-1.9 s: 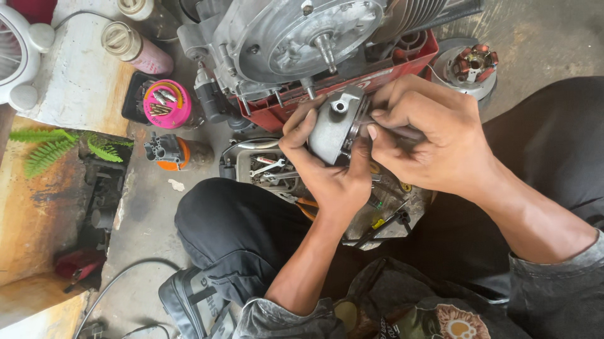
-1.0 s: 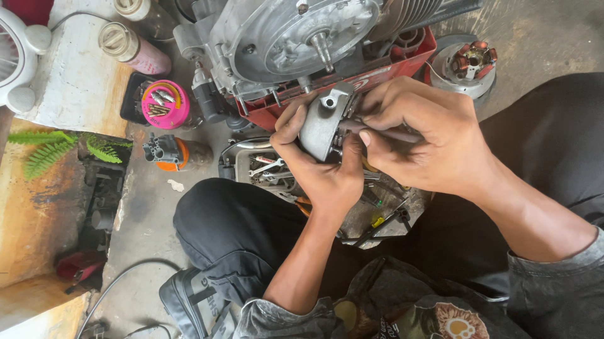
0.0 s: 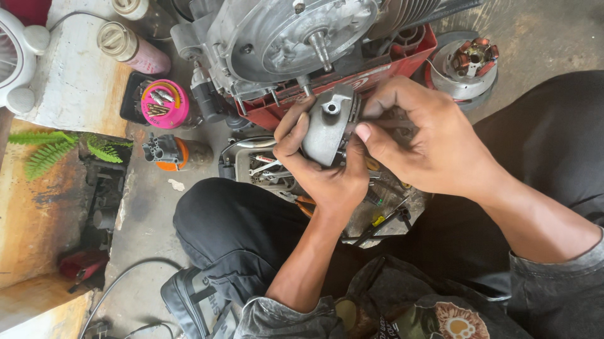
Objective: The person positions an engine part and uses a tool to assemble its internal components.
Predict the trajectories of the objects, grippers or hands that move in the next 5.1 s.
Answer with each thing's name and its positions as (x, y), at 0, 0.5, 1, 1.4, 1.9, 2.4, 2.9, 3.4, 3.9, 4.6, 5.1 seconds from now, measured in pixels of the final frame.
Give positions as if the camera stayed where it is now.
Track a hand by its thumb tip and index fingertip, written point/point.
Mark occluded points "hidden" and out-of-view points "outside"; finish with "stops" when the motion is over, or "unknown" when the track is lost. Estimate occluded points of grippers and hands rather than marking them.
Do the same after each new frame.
silver gear selector housing: (329, 126) (330, 127) (325, 127) (324, 125) (325, 124) (308, 116) (317, 113) (316, 114) (321, 116) (321, 117) (333, 117)
slim gray-brown stick tool: (387, 124) (390, 123) (386, 128) (385, 121) (387, 120) (409, 90) (369, 121) (368, 131) (371, 129) stops
left hand: (351, 133)/(307, 123) (351, 131)/(306, 128) (347, 129)/(299, 132) (349, 127)/(300, 122) (349, 129)/(298, 122) (333, 124)/(281, 107) (341, 125)/(294, 100) (341, 125)/(292, 102) (344, 124)/(294, 105) (341, 128)/(294, 108) (352, 128)/(310, 101)
right hand: (362, 130)/(374, 123) (365, 123)/(372, 126) (360, 126)/(372, 130) (364, 118)/(377, 120) (360, 119)/(371, 118) (390, 97)/(394, 88) (349, 144)/(352, 111) (350, 132)/(346, 117) (355, 130)/(360, 129) (355, 134)/(358, 123) (361, 130)/(375, 133)

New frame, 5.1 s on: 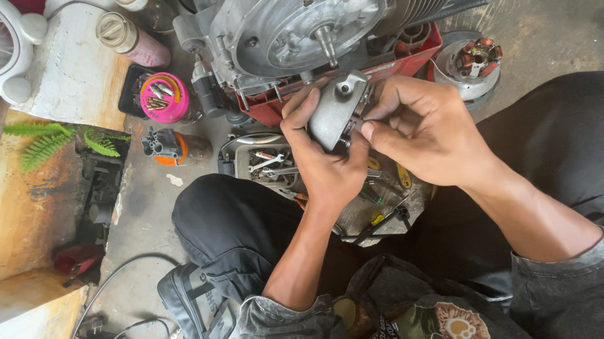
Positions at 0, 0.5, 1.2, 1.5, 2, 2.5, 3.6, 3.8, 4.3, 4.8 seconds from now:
slim gray-brown stick tool: (377, 122) (380, 123) (362, 121) (359, 122) (362, 124) (361, 124) stops

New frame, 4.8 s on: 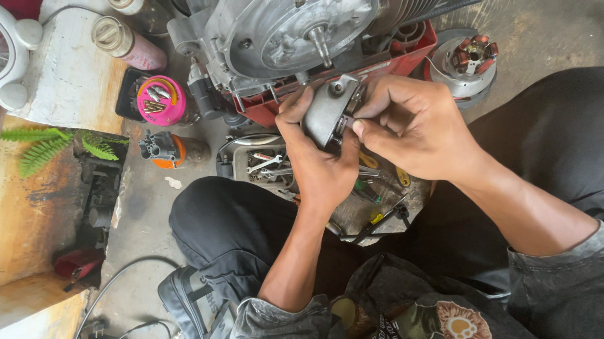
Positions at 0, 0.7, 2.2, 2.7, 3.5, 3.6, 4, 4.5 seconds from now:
silver gear selector housing: (332, 112) (327, 111) (320, 109) (320, 110) (327, 114) (329, 115) (325, 113) (322, 111)
slim gray-brown stick tool: (351, 121) (368, 127) (347, 123) (366, 128) (370, 130) (356, 130) (372, 134) (368, 128)
left hand: (351, 125)/(310, 92) (345, 122)/(305, 92) (334, 124)/(293, 96) (335, 123)/(296, 97) (338, 132)/(301, 112) (340, 131)/(301, 112) (344, 128)/(298, 109) (333, 130)/(294, 106)
right hand: (359, 124)/(367, 127) (354, 124)/(363, 129) (354, 123)/(378, 136) (353, 130)/(368, 136) (352, 136)/(372, 139) (358, 134)/(380, 140) (353, 138)/(368, 135) (351, 134)/(369, 136)

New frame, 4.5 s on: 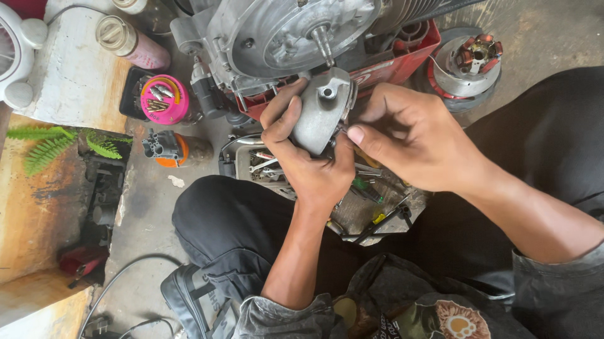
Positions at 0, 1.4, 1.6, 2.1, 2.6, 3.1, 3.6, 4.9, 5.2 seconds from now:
slim gray-brown stick tool: (370, 128) (374, 135) (346, 126) (342, 124) (364, 132) (354, 124) (406, 91) (381, 103) (371, 113)
left hand: (335, 129)/(296, 106) (349, 122)/(300, 103) (331, 122)/(294, 102) (332, 122)/(290, 104) (333, 125)/(292, 106) (339, 126)/(299, 107) (341, 126)/(304, 90) (284, 109)/(328, 93) (289, 108)/(332, 95)
right hand: (353, 134)/(371, 135) (349, 136)/(359, 129) (349, 132)/(355, 124) (351, 129)/(354, 121) (354, 129)/(356, 125) (362, 121)/(363, 142) (417, 89)/(397, 94) (385, 103)/(380, 101) (378, 115)/(370, 109)

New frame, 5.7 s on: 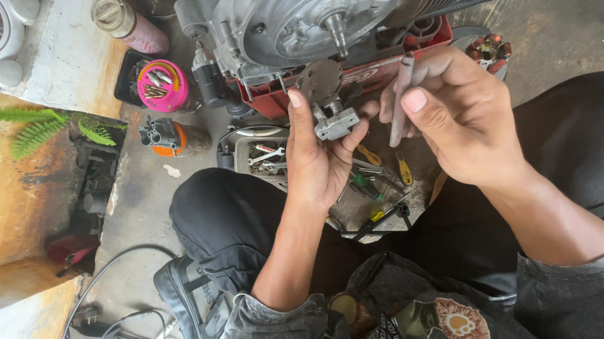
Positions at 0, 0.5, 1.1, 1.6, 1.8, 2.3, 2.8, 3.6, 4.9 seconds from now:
silver gear selector housing: (327, 99) (326, 103) (311, 103) (326, 105) (331, 106) (335, 108) stops
slim gray-brown stick tool: (401, 100) (390, 118) (370, 163) (368, 101) (364, 100) (358, 101) (353, 94) stops
left hand: (295, 95)/(330, 78) (292, 97)/(317, 84) (272, 94)/(328, 91) (290, 92)/(335, 88) (293, 96)/(339, 84) (300, 102)/(316, 94) (301, 106)/(315, 101) stops
right hand: (410, 100)/(403, 91) (380, 136)/(390, 119) (362, 175)/(372, 173) (369, 123)/(372, 102) (365, 122)/(370, 104) (360, 115)/(371, 119) (357, 103)/(368, 111) stops

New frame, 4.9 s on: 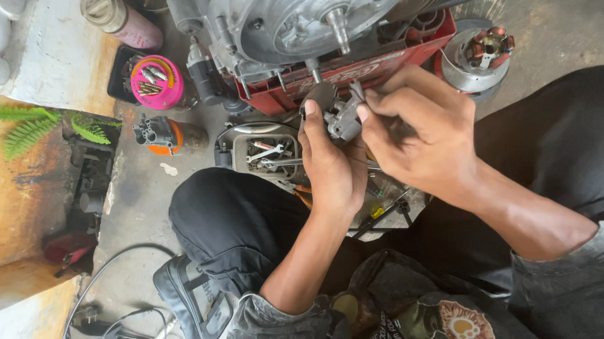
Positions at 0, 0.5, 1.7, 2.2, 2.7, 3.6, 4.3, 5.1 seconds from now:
slim gray-brown stick tool: (358, 93) (352, 103) (355, 105) (353, 102) stops
right hand: (363, 102)/(376, 116) (357, 114)/(370, 124) (366, 113)/(367, 107) (365, 112)/(370, 115) (366, 104)/(375, 113) (362, 112)/(375, 122) (366, 107)/(375, 115) (365, 106)/(376, 118)

